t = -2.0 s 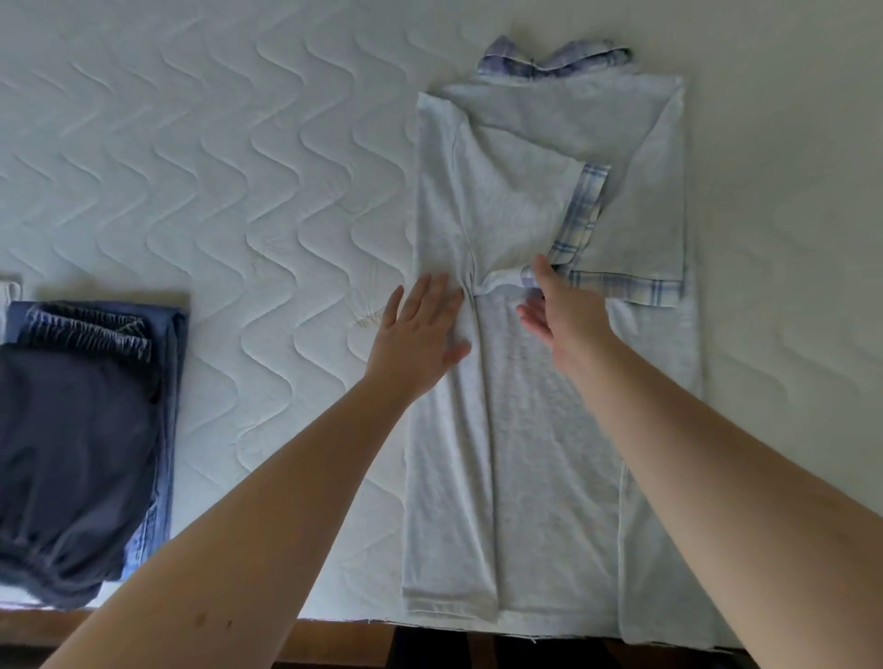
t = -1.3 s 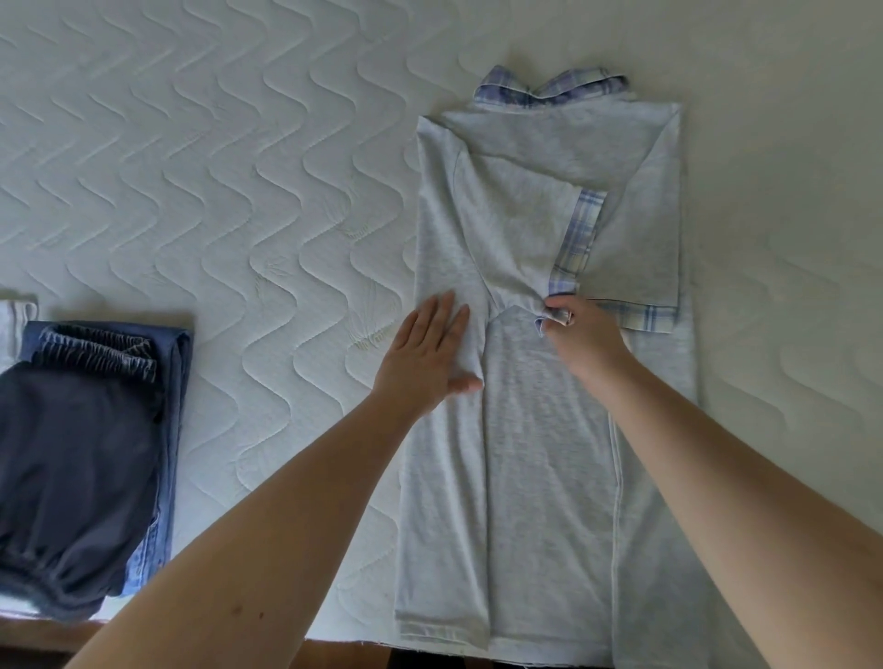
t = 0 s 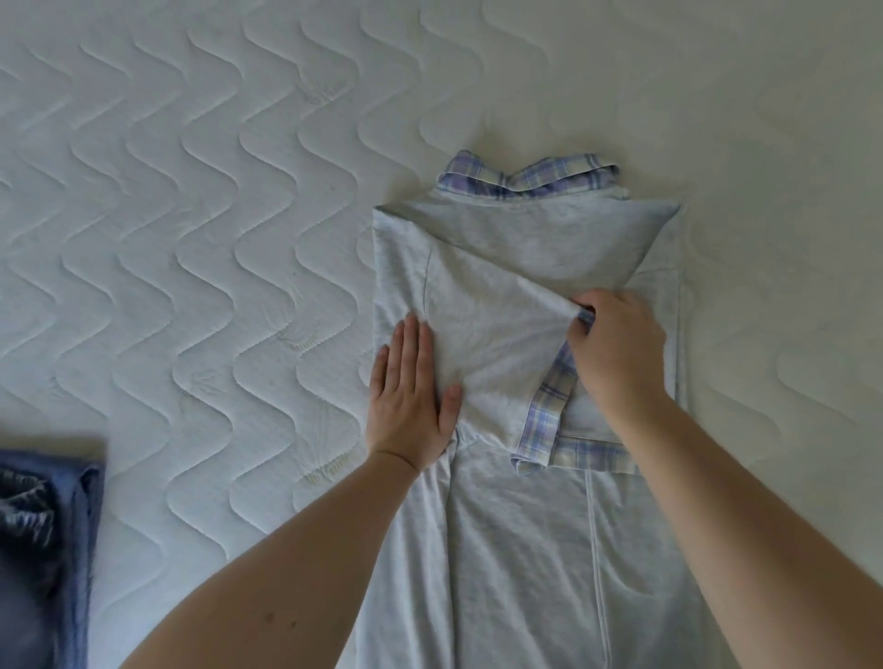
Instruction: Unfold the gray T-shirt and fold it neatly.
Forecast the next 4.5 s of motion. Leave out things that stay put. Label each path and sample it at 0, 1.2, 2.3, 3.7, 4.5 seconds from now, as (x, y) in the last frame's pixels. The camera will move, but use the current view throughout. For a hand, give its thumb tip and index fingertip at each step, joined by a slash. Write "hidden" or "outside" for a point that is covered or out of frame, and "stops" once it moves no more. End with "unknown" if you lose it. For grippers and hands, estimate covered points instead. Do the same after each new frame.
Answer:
gray T-shirt with plaid collar: (531, 448) (520, 421) (516, 476) (524, 445) (529, 479)
left hand: (451, 376)/(419, 327) (455, 379)/(437, 330) (400, 354)/(404, 360) (381, 205)/(376, 219) (392, 252)/(375, 254)
right hand: (582, 316)/(579, 299) (459, 247)/(469, 225) (401, 455)/(375, 423) (508, 485)/(488, 432) (532, 502)/(523, 450)

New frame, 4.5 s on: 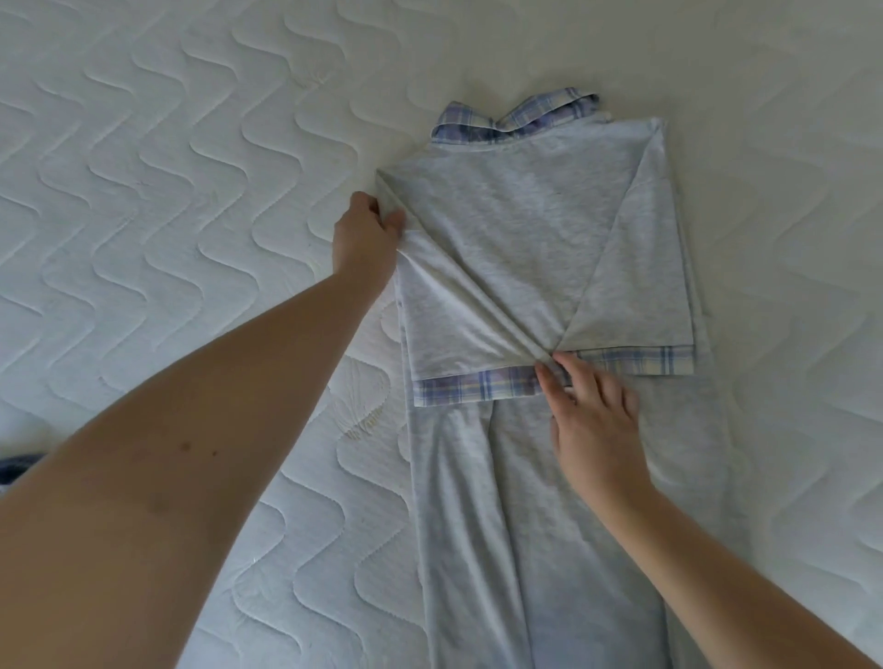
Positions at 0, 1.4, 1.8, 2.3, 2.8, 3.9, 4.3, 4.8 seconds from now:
gray T-shirt with plaid collar: (559, 393) (550, 358) (542, 365) (552, 364) (553, 350) (547, 319) (545, 328) (550, 342)
left hand: (398, 209)/(383, 214) (393, 178)/(385, 168) (384, 165)/(366, 147) (628, 276)/(621, 221) (612, 295)/(610, 247) stops
right hand: (565, 419)/(549, 371) (438, 331)/(443, 284) (525, 277)/(536, 230) (643, 202)/(653, 152) (651, 133)/(663, 105) (665, 56)/(654, 64) (621, 143)/(638, 127) (668, 147)/(683, 122)

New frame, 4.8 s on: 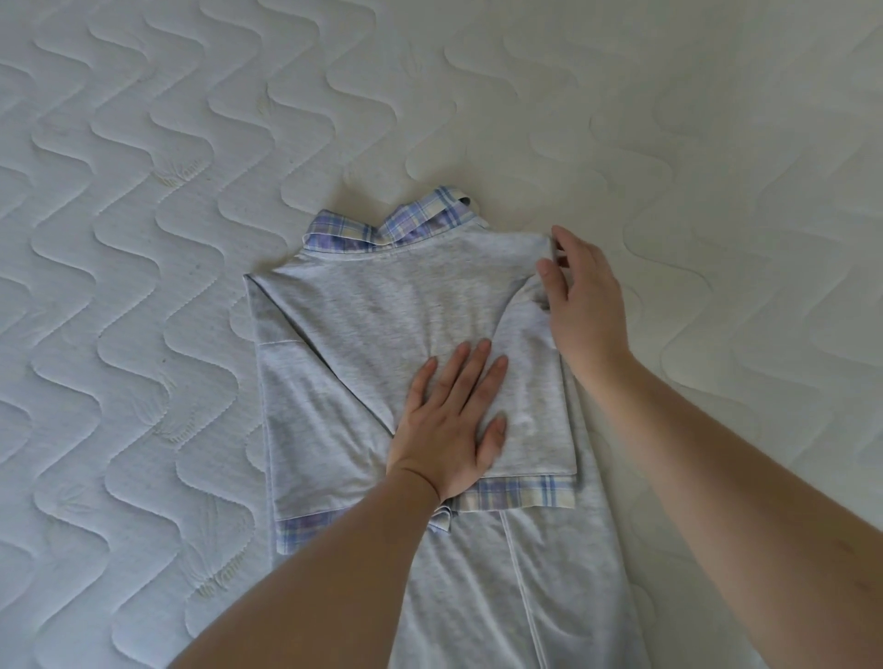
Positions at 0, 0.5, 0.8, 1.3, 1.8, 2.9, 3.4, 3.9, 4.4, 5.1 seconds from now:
gray T-shirt with plaid collar: (435, 469) (433, 470) (434, 464) (436, 515) (444, 596) (451, 610) (446, 595) (436, 575) (435, 596) (446, 630)
left hand: (497, 414)/(496, 358) (496, 411)/(495, 357) (497, 412)/(496, 355) (492, 404)/(494, 351) outside/(402, 611) outside outside outside outside outside
right hand: (545, 259)/(561, 230) (535, 218)/(532, 220) (534, 272)/(545, 263) (547, 434)/(550, 386) outside/(554, 609) outside (357, 636)/(369, 632) (355, 619)/(397, 592) (362, 643)/outside outside

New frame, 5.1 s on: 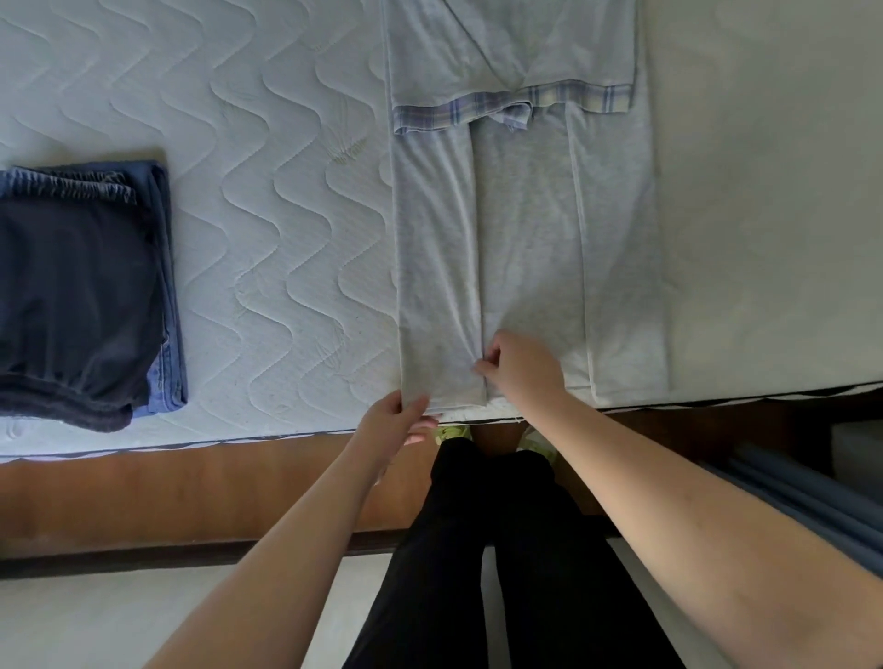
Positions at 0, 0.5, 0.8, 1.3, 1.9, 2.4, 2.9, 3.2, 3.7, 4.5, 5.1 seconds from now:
gray T-shirt with plaid collar: (521, 159) (526, 163) (531, 165) (525, 167) (533, 151) (551, 219) (579, 232) (547, 127) (538, 79) (511, 138) (512, 140)
left hand: (425, 397)/(428, 399) (418, 399)/(432, 391) (412, 428)/(429, 387) (409, 414)/(424, 387) (423, 416)/(448, 398) (423, 468)/(445, 456) (456, 450)/(473, 431) (434, 226)/(457, 232) (424, 3)/(440, 12) outside/(415, 3) (423, 55)/(408, 40)
right hand: (477, 361)/(491, 367) (637, 355)/(654, 352) (643, 362)/(673, 337) (655, 403)/(643, 369) (643, 397)/(619, 370) (682, 462)/(681, 456) (740, 447)/(731, 439) (748, 225)/(722, 232) outside outside (573, 32)/(604, 4)

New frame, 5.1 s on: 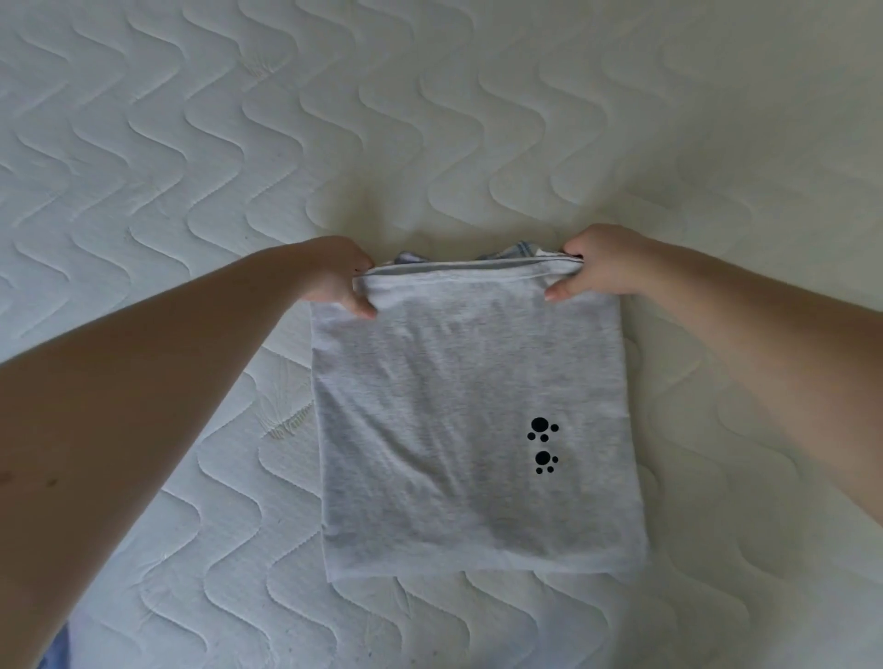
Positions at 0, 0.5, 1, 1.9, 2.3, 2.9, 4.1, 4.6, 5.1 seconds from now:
gray T-shirt with plaid collar: (476, 414) (476, 318) (489, 171) (477, 332) (479, 334) (479, 329) (482, 324) (478, 317) (478, 311)
left hand: (377, 315)/(362, 288) (315, 225)/(283, 199) (238, 222)/(275, 191) (420, 394)/(377, 360) (461, 407)/(465, 407) (480, 374)/(449, 411) (474, 346)/(485, 358) (463, 339)/(449, 348) (479, 373)/(447, 371)
right hand: (543, 300)/(576, 280) (617, 189)/(657, 163) (694, 210)/(686, 180) (577, 390)/(594, 370) (581, 391)/(583, 415) (572, 406)/(569, 416) (561, 399)/(563, 429) (543, 392)/(544, 405) (513, 358)/(524, 355)

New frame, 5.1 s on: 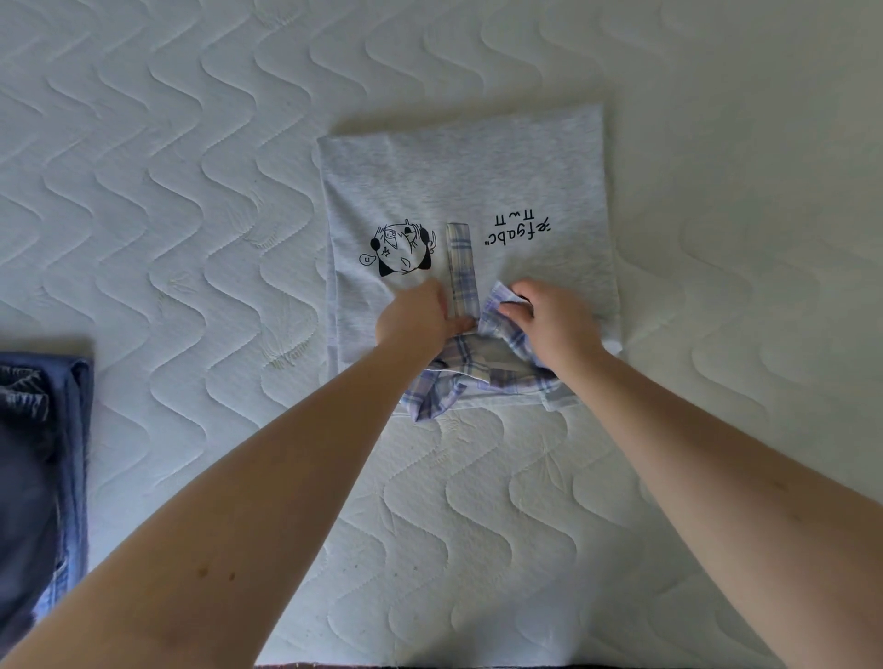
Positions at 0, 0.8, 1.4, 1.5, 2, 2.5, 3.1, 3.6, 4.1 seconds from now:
left hand: (470, 315)/(439, 312) (458, 347)/(453, 338) (422, 357)/(416, 365) (413, 342)/(411, 352) (439, 386)/(423, 369) (397, 380)/(411, 348) (405, 382)/(393, 360) (390, 403)/(400, 374) (435, 356)/(442, 346)
right hand: (502, 300)/(513, 300) (499, 370)/(504, 341) (445, 318)/(456, 301) (443, 317)/(458, 294) (547, 373)/(561, 368) (568, 374)/(558, 361) (543, 383)/(558, 351) (544, 395)/(544, 369) (510, 350)/(496, 320)

